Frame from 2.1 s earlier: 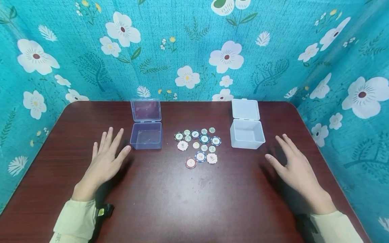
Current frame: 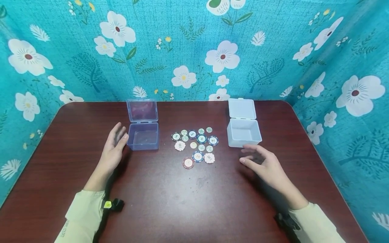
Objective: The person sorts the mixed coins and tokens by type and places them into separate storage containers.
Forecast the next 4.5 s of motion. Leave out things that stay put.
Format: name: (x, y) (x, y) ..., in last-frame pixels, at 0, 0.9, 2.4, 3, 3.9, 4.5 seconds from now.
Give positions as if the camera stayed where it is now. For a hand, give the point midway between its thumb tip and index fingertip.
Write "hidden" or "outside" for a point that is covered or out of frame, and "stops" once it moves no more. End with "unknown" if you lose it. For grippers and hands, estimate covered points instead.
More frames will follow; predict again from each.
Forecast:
right hand: (246, 154) (230, 150) (219, 150) (218, 150) (217, 153) (217, 153)

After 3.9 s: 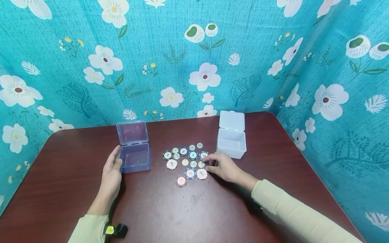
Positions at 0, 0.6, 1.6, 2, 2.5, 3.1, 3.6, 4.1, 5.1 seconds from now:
silver coin: (201, 165) (201, 165) (201, 164) (202, 166) (203, 167) (203, 169) (203, 168) (203, 168) (191, 168)
right hand: (207, 166) (207, 166) (206, 165) (206, 166) (207, 168) (207, 169) (206, 169) (206, 167) (194, 167)

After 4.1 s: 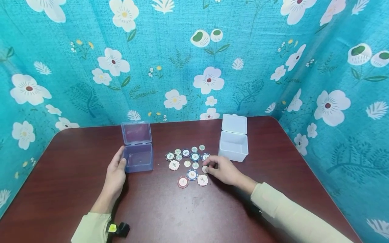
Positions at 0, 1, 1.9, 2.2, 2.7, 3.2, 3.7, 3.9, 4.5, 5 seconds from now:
silver coin: (205, 169) (194, 169) (172, 165) (164, 164) (154, 158) (147, 156) (145, 157) (137, 167) stops
right hand: (208, 169) (197, 168) (176, 164) (169, 162) (159, 157) (152, 155) (150, 154) (152, 154) (161, 156) (180, 158)

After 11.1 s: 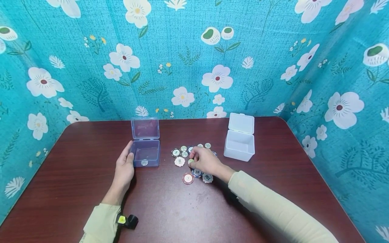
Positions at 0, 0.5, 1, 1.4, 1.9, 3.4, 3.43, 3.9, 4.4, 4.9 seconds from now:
pale gold coin: (191, 163) (191, 162) (190, 163) (188, 163) (185, 162) (169, 156) (168, 156) (164, 154) (159, 150) (154, 147)
right hand: (193, 162) (192, 162) (191, 163) (190, 163) (187, 162) (172, 156) (172, 155) (168, 154) (164, 150) (159, 147)

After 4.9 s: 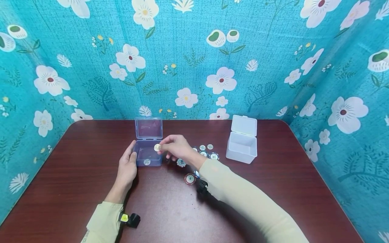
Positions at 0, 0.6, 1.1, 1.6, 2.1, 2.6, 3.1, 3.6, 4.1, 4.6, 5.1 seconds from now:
pale gold coin: (157, 147) (153, 145) (151, 153) stops
right hand: (162, 147) (158, 144) (160, 144) (165, 147) (175, 152) (188, 155) (201, 155) (207, 162) stops

